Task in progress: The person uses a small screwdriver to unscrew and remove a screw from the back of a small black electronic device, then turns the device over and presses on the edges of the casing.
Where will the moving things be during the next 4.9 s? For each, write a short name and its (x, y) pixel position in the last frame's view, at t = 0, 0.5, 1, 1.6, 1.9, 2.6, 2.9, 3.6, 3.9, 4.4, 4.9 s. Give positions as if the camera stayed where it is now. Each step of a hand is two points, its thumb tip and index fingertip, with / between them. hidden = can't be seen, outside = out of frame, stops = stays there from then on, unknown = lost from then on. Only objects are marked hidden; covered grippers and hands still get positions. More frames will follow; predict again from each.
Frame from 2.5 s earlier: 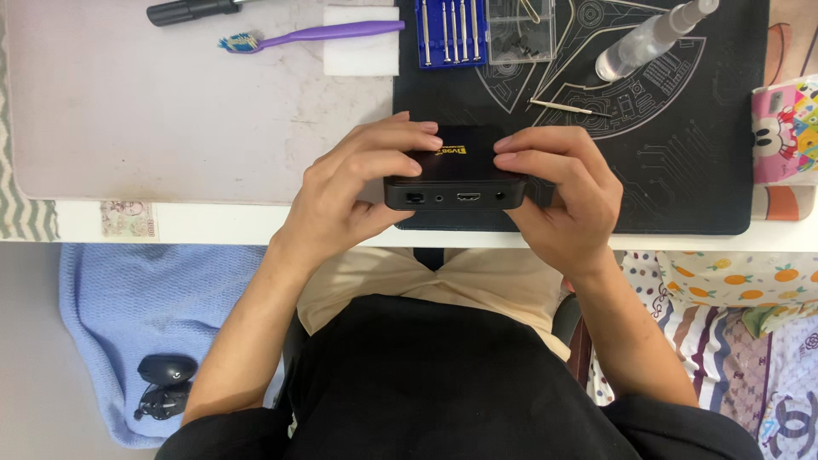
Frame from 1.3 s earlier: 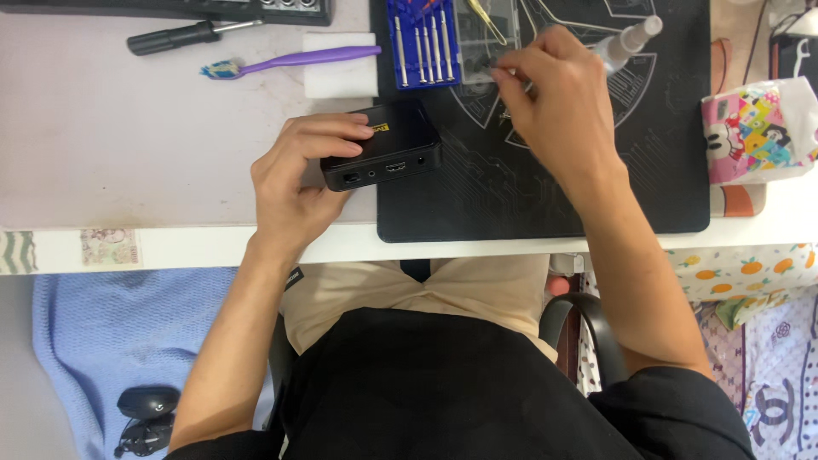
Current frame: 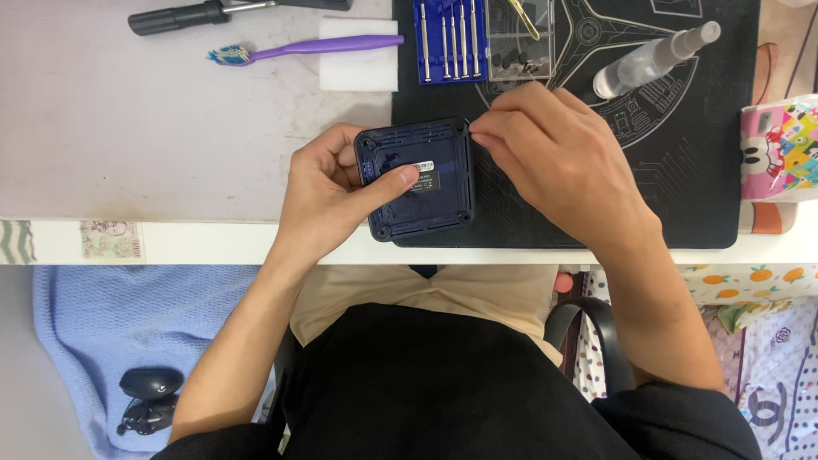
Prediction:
small black TV box: (415, 180) (414, 181) (412, 182) (415, 183) (417, 184) (428, 176) (440, 177) (427, 185) stops
left hand: (410, 174)/(392, 153) (409, 172)/(388, 156) (408, 173)/(387, 158) (412, 173)/(393, 157) (414, 173)/(394, 162) (431, 170)/(405, 126) (436, 173)/(397, 126) (422, 242)/(389, 105) (426, 246)/(384, 101) (423, 246)/(385, 110) (424, 250)/(389, 121)
right hand: (478, 130)/(485, 127) (480, 111)/(465, 119) (475, 120)/(470, 123) (469, 134)/(466, 144) (463, 137)/(473, 148) (479, 160)/(473, 141) (540, 114)/(538, 109) (529, 62)/(535, 68) (491, 76)/(493, 83) (411, 121)/(406, 128) (421, 131)/(403, 127)

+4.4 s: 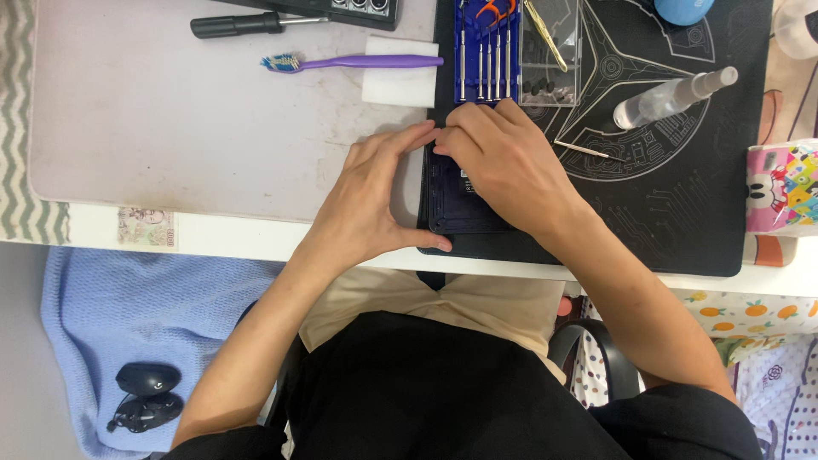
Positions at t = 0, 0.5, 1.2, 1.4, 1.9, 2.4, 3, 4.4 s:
left hand: (452, 254)/(429, 124) (452, 258)/(431, 135) (452, 252)/(443, 142) (451, 252)/(447, 142) (453, 249)/(446, 147) (455, 248)/(444, 139) (452, 247)/(435, 136) (447, 242)/(442, 140)
right hand: (451, 136)/(445, 142) (459, 146)/(443, 141) (457, 153)/(457, 138) (456, 148)/(450, 152) (457, 160)/(462, 162) (472, 147)/(464, 145) (447, 161)/(443, 160) (449, 229)/(450, 236)

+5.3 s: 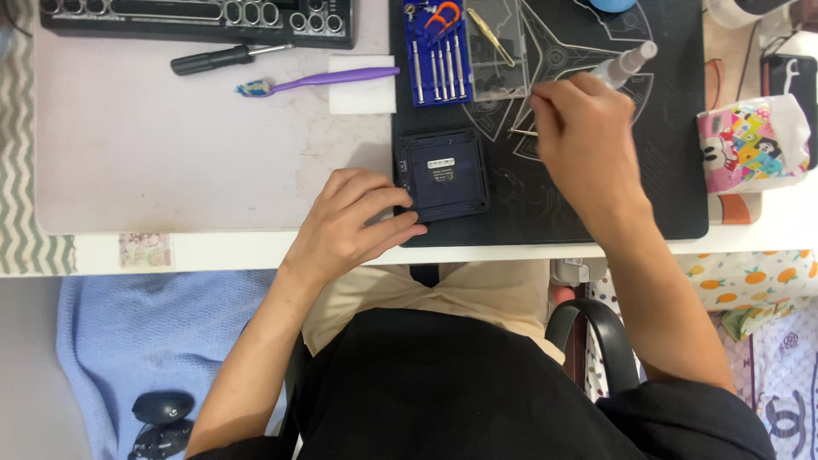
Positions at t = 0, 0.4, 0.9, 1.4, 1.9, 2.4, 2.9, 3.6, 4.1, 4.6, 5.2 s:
thin silver precision screwdriver: (524, 132) (524, 132) (524, 132) (524, 132) (524, 132) (524, 132) (524, 132) (524, 132) (554, 123) (552, 91) (517, 93)
left hand: (426, 222)/(411, 219) (426, 220)/(409, 217) (428, 222)/(400, 132) (427, 213)/(398, 125) (429, 212)/(399, 121) (448, 213)/(427, 115) (449, 214)/(423, 115) (451, 216)/(424, 120) (449, 214)/(441, 159) stops
right hand: (537, 96)/(532, 93) (510, 83)/(524, 100) (490, 129)/(499, 139) (478, 203)/(483, 199) (483, 212)/(484, 199) (491, 206)/(489, 196) (504, 202)/(490, 188) (544, 152)/(535, 135) (544, 131)/(536, 102) (547, 107)/(538, 96) (504, 100)/(514, 91)

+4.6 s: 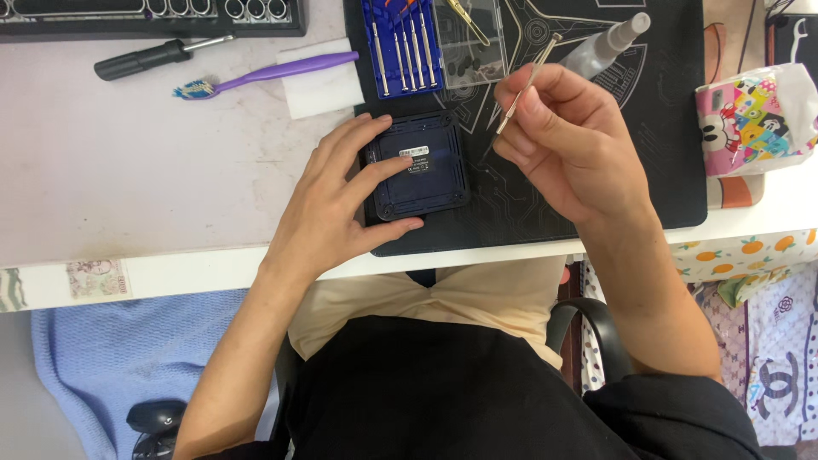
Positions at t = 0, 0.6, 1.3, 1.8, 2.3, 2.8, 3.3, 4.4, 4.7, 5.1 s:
thin silver precision screwdriver: (527, 84) (489, 86) (477, 90) (472, 94) (465, 96) (456, 98) (474, 91) (464, 90) (465, 90) (458, 93)
right hand: (523, 102)/(512, 90) (474, 94)/(485, 84) (465, 95)/(473, 89) (453, 102)/(467, 106) (422, 87)/(513, 110) (458, 101)/(449, 108) (466, 93)/(466, 89) (444, 98)/(474, 98) (445, 94)/(460, 100) (440, 104)/(450, 100)

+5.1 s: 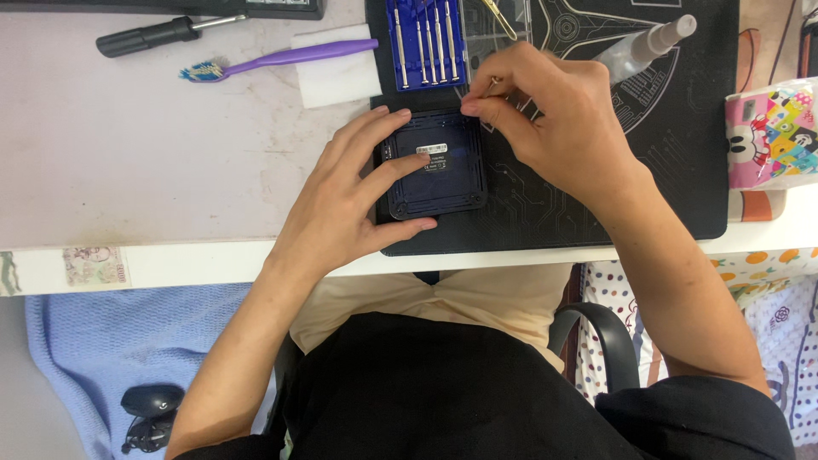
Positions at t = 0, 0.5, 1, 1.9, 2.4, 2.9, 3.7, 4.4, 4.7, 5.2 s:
thin silver precision screwdriver: (487, 89) (509, 62) (536, 29) (426, 39) (393, 42) (406, 74) (437, 77) (424, 51) stops
larger silver precision screwdriver: (400, 49) (400, 49) (400, 49) (400, 49) (400, 49) (449, 84) (528, 141) (522, 136) (526, 137) hidden
left hand: (436, 221)/(425, 159) (438, 222)/(426, 158) (438, 223)/(427, 159) (432, 223)/(421, 161) (431, 224)/(420, 161) (434, 224)/(424, 159) (419, 86)/(413, 82) (401, 24)/(400, 47) (403, 37)/(395, 71) (407, 37)/(398, 64)
right hand: (466, 100)/(477, 96) (456, 110)/(504, 108) (504, 29)/(497, 43) outside/(405, 12) outside unknown

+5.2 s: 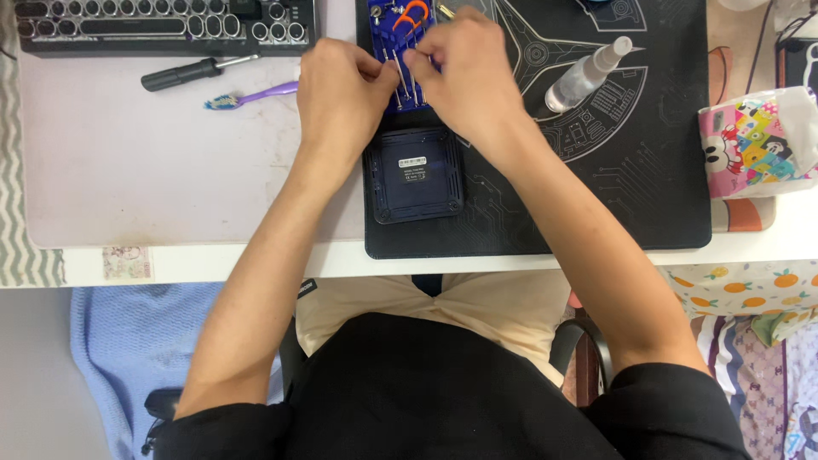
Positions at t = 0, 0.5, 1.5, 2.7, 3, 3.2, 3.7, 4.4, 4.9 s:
larger silver precision screwdriver: hidden hidden (452, 29) (492, 103) (486, 73) (487, 64) (461, 100) (459, 100) (455, 105)
left hand: (391, 68)/(384, 91) (391, 62)/(385, 91) (391, 67)/(390, 87) (428, 227)/(429, 151) (429, 224)/(420, 153) (428, 220)/(419, 149) stops
right hand: (408, 58)/(421, 72) (395, 63)/(412, 54) (447, 37)/(426, 33) (471, 108)/(475, 100) (488, 74)/(474, 70) (468, 71)/(469, 71) (442, 111)/(450, 98) (437, 109)/(442, 107) (433, 112)/(436, 113)

